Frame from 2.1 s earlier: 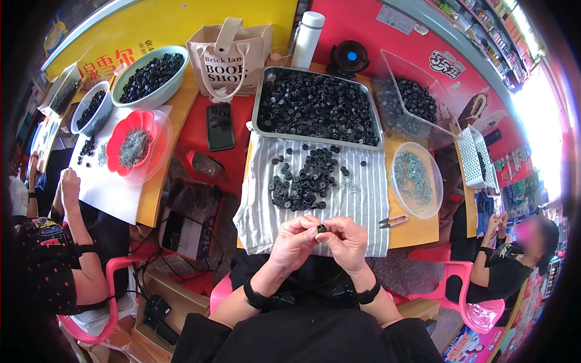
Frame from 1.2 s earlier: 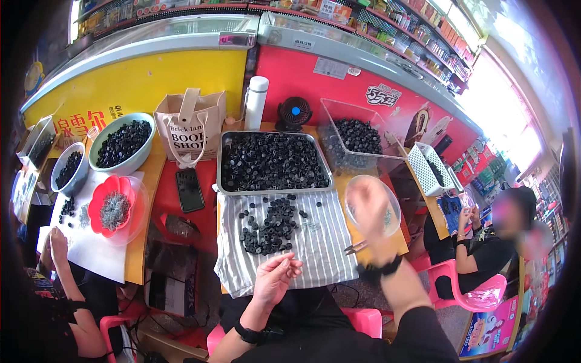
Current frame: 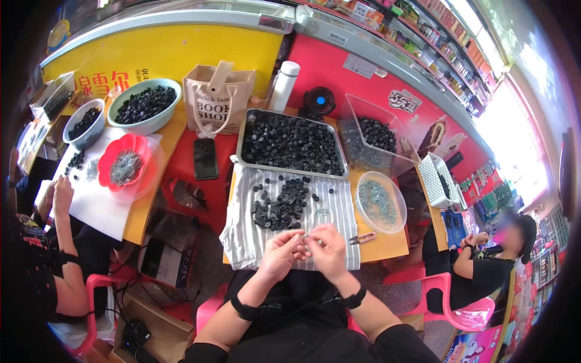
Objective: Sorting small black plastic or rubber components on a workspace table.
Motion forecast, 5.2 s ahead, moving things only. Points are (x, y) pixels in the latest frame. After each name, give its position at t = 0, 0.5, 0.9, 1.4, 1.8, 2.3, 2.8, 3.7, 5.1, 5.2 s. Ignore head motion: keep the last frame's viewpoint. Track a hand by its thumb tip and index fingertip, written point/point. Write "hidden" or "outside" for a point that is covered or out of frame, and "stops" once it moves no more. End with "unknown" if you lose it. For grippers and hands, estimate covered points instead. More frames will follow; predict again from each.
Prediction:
small black plastic insert: (304, 238) (301, 242) (300, 242) (302, 239) (302, 239) (303, 240) (301, 239) (318, 243) (322, 247) (324, 247)
left hand: (296, 238)/(304, 235) (295, 243)/(298, 236) (294, 243)/(297, 236) (296, 240)/(300, 232) (296, 240)/(301, 233) (296, 241)/(300, 234) (295, 241)/(298, 234) (287, 219)/(282, 215) (157, 203)/(169, 190) (183, 218)/(195, 202)
right hand: (308, 239)/(310, 235) (327, 222)/(326, 218) (324, 219)/(326, 218) (327, 222)/(326, 221) (323, 228)/(320, 226) (307, 238)/(307, 234) (303, 242)/(304, 237) (318, 247)/(320, 240) (320, 253)/(324, 246) (322, 253)/(326, 246)

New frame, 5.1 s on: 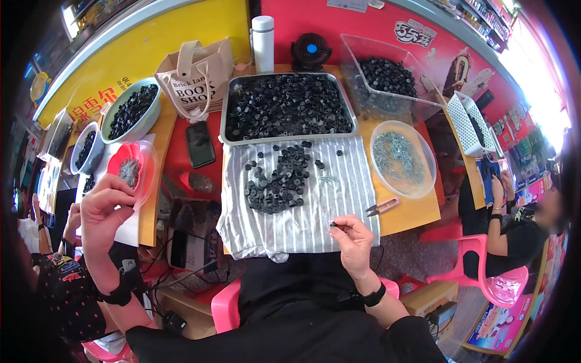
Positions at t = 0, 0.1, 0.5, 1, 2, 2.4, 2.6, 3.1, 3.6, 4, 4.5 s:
small black plastic insert: (333, 224) (336, 224) (329, 230) (321, 225) (313, 226) stops
round black plastic cap: hidden (166, 212) (310, 222) (310, 221) (310, 224) stops
left hand: (138, 216)/(142, 203) (165, 224)/(168, 208) (300, 225)/(308, 211) (302, 224)/(308, 212) (304, 229)/(308, 217) (303, 226)/(308, 216) (303, 228)/(307, 217) stops
right hand: (332, 230)/(335, 223) (333, 230)/(337, 223) (327, 237)/(331, 227) (321, 230)/(325, 222) (317, 230)/(319, 224) (315, 230)/(320, 224) (314, 231)/(319, 228) (313, 233)/(314, 230) (313, 233)/(315, 230) (313, 235)/(315, 231) (311, 231)/(316, 225)

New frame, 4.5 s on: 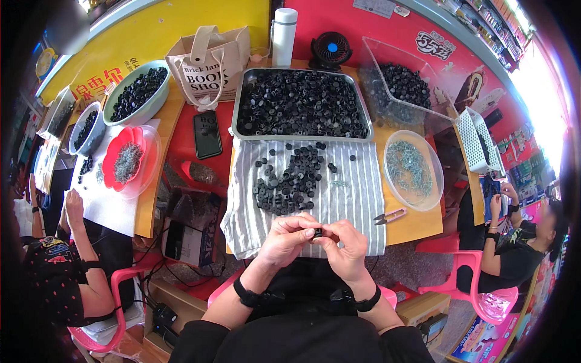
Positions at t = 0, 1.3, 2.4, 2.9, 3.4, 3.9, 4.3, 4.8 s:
left hand: (311, 232)/(317, 226) (310, 225)/(319, 217) (309, 224)/(317, 219) (309, 222)/(317, 214) (307, 226)/(313, 216) (305, 225)/(308, 214) stops
right hand: (318, 236)/(325, 230) (423, 102)/(428, 91) (315, 182)/(316, 175) (323, 227)/(319, 214) (353, 188)/(351, 180) (352, 194)/(346, 181) (329, 210)/(328, 207) (344, 224)/(343, 220)

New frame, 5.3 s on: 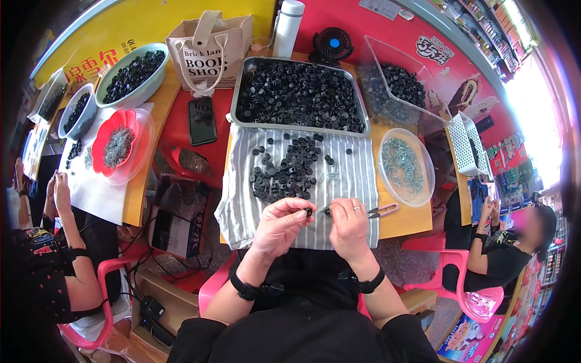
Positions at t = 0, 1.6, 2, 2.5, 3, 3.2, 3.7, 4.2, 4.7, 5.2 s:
small black plastic insert: (327, 211) (318, 212) (316, 212) (314, 215) (316, 215) (316, 216) (307, 222) (301, 226) (316, 228) hidden
left hand: (301, 214)/(305, 204) (297, 213)/(304, 202) (298, 213)/(304, 203) (298, 215)/(303, 208) (300, 217)/(305, 209) (301, 218)/(305, 211) (300, 221)/(305, 217) (303, 222)/(306, 222) (304, 219)/(306, 219) (310, 221)/(316, 225)
right hand: (336, 218)/(334, 210) (316, 218)/(319, 213) (314, 219)/(317, 215) (313, 223)/(315, 218) (312, 224)/(314, 220) (312, 224)/(313, 220) (306, 227)/(316, 219) (310, 229)/(317, 222) (313, 227)/(315, 216) (412, 102)/(416, 92)

